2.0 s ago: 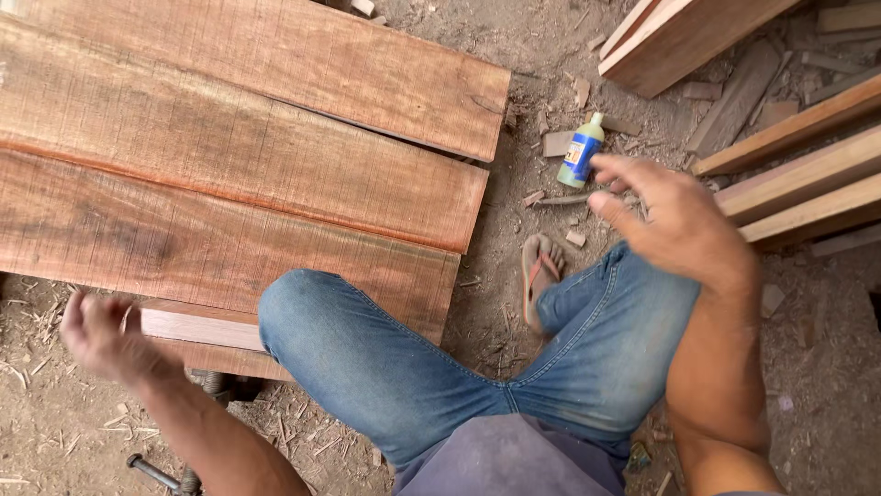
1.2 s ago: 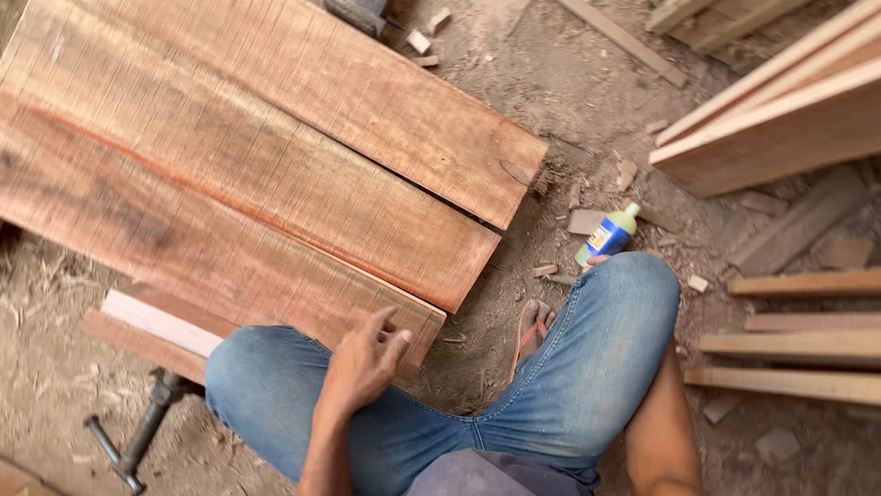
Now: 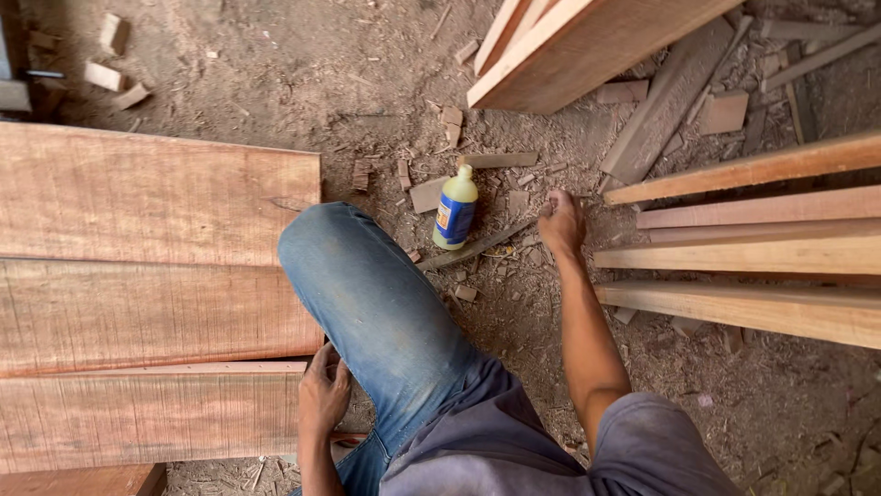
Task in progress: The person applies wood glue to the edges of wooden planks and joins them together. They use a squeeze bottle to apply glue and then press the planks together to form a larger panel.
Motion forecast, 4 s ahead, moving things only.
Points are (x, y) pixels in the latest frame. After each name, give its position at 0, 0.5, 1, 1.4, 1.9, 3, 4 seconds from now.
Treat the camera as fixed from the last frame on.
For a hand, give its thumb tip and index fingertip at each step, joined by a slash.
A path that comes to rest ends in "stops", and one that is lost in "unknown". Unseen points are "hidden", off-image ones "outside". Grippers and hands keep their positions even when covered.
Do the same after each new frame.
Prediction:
light brown plank with cracked end: (151, 197) (151, 197) (151, 197) (151, 197) (5, 177) (6, 168) (2, 170)
short thin wood strip: (498, 161) (479, 116) outside outside outside outside outside
left hand: (347, 356)/(336, 344) (317, 352)/(298, 340) (319, 263)/(315, 255) (312, 249)/(315, 248) (117, 227)/(106, 233) (100, 220)/(85, 225) (131, 231)/(88, 222)
right hand: (545, 203)/(548, 189) (490, 140)/(494, 137) (44, 113)/(37, 85) outside outside outside outside

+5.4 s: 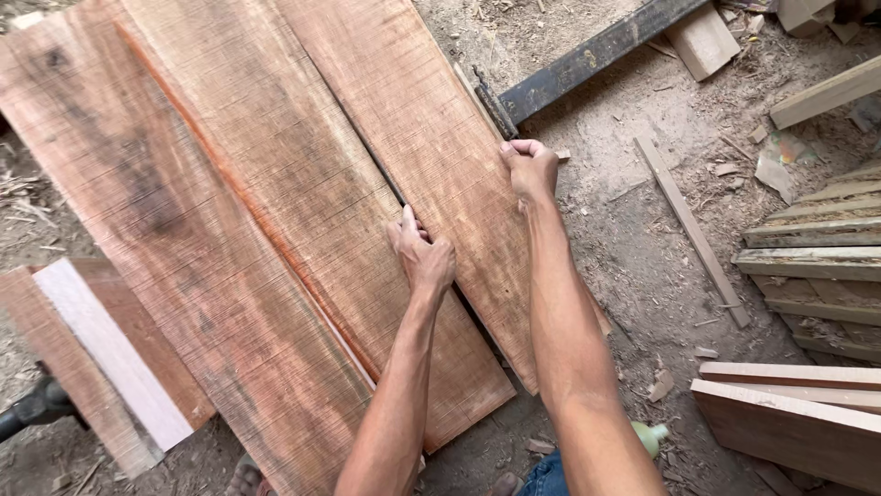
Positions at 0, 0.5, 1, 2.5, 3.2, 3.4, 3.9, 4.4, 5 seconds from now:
brown plank with orange edge streak: (300, 193) (300, 193) (300, 193) (300, 193) (300, 193) (300, 193) (328, 201) (330, 207) (333, 219)
light brown plank with cracked end: (427, 152) (431, 160) (441, 165) stops
left hand: (437, 244)/(401, 205) (438, 221)/(401, 202) (432, 267)/(418, 242) outside/(455, 477) outside/(452, 479) (445, 443)/(411, 453) (426, 406)/(422, 406) (402, 422)/(419, 401) (409, 430)/(421, 426)
right hand: (498, 139)/(502, 139) (552, 182)/(568, 172) (569, 251)/(574, 233) (482, 141)/(498, 119) (491, 154)/(511, 129) (442, 205)/(445, 181) (444, 413)/(451, 382) (471, 379)/(481, 341) (480, 364)/(491, 329)

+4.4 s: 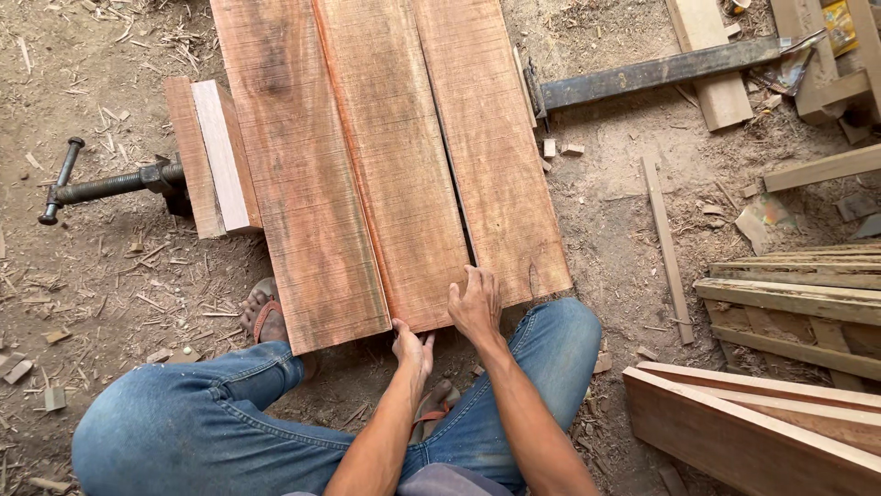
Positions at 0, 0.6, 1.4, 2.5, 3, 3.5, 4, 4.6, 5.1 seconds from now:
yellow glue bottle with blue label: (555, 390) (555, 390) (555, 390) (555, 390) (555, 390) (555, 390) (555, 390) (584, 356) (508, 313)
reddish plank with dark knots: (299, 145) (299, 145) (299, 145) (261, 153) (240, 170) (236, 199) (248, 278) (289, 120) (289, 120)
brown plank with orange edge streak: (390, 124) (396, 127) (356, 146) (395, 138) stops
left hand: (385, 306)/(402, 306) (389, 312)/(397, 324) (389, 292)/(419, 279) (305, 322)/(329, 311) (286, 336)/(301, 339) (255, 350)/(277, 356) (234, 373)/(279, 376) (480, 381)/(471, 370) (508, 357)/(525, 272)
right hand: (449, 279)/(467, 256) (460, 270)/(478, 251) (377, 314)/(405, 254) (392, 263)/(419, 223) (579, 298)/(595, 283) (592, 347)/(606, 334) (560, 394)/(594, 413) (599, 344)/(618, 351) (579, 323)/(596, 290)

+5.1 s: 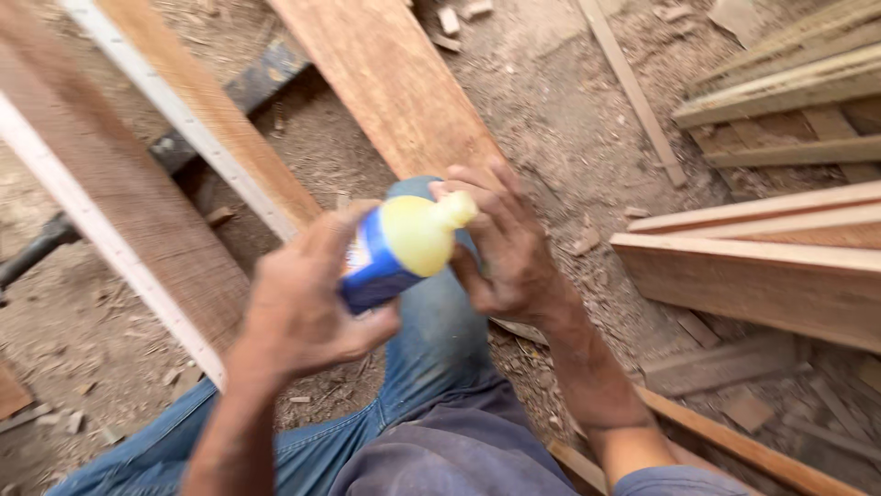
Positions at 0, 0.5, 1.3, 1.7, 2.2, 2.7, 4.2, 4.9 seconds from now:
yellow glue bottle with blue label: (396, 248) outside hidden hidden hidden hidden hidden outside
nail with dried glue blob: hidden (146, 242) outside outside outside outside hidden hidden
right hand: (449, 240)/(453, 196) (151, 273)/(97, 166) unknown

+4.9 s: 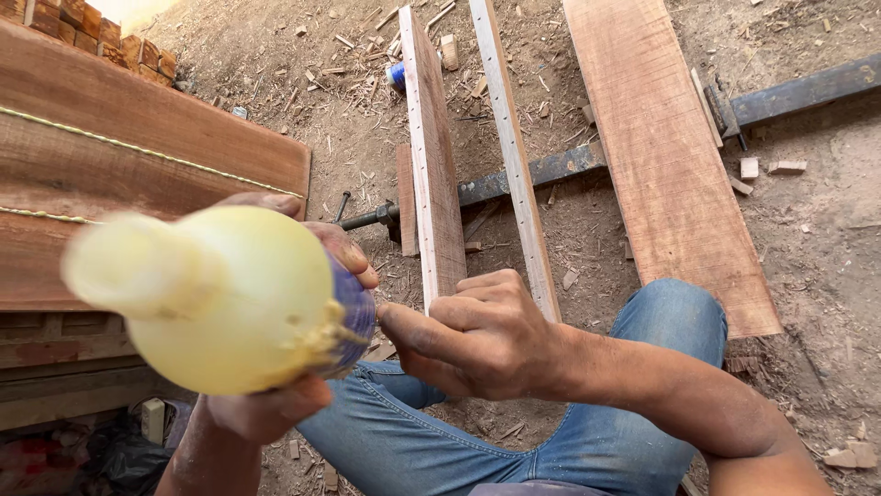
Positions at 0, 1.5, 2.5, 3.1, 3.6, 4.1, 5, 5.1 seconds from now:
yellow glue bottle with blue label: (241, 300) (291, 267) (286, 256) (301, 252) (309, 256) (324, 249) (406, 206) (425, 203)
nail with dried glue blob: hidden (382, 290) (406, 287) (401, 289) (404, 291) (407, 293) (448, 256) (462, 256)
left hand: (337, 390)/(299, 228) (352, 338)/(307, 199) (364, 328)/(326, 201) (328, 301)/(311, 200) (320, 328)/(323, 218) (334, 297)/(345, 211) (441, 239)/(406, 189) (457, 234)/(426, 180)
right hand: (402, 341)/(383, 313) (405, 315)/(383, 296) (389, 304)/(388, 294) (387, 304)/(387, 283) (401, 311)/(388, 285) (397, 311)/(369, 266) (436, 269)/(444, 246) (448, 268)/(457, 246)

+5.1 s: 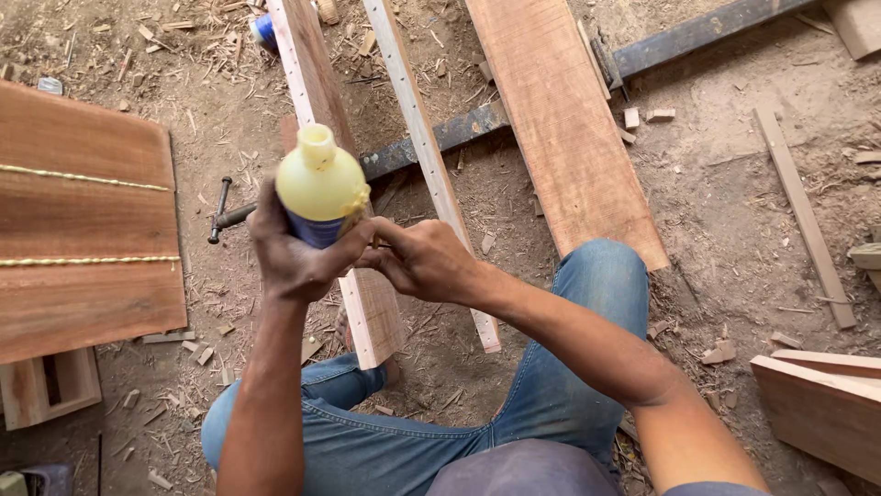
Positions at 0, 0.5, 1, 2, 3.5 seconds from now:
yellow glue bottle with blue label: (322, 193) (407, 153) (430, 142) (502, 199) (470, 204)
nail with dried glue blob: (376, 247) (430, 215) (492, 228) hidden hidden
left hand: (368, 226)/(318, 165) (434, 177)/(403, 133) (457, 166)/(432, 120) (493, 234)/(491, 169) (279, 288)/(245, 292)
right hand: (363, 263)/(368, 236) (419, 222)/(418, 198) (474, 247)/(492, 209) (542, 226)/(553, 181) (452, 235)/(488, 190)

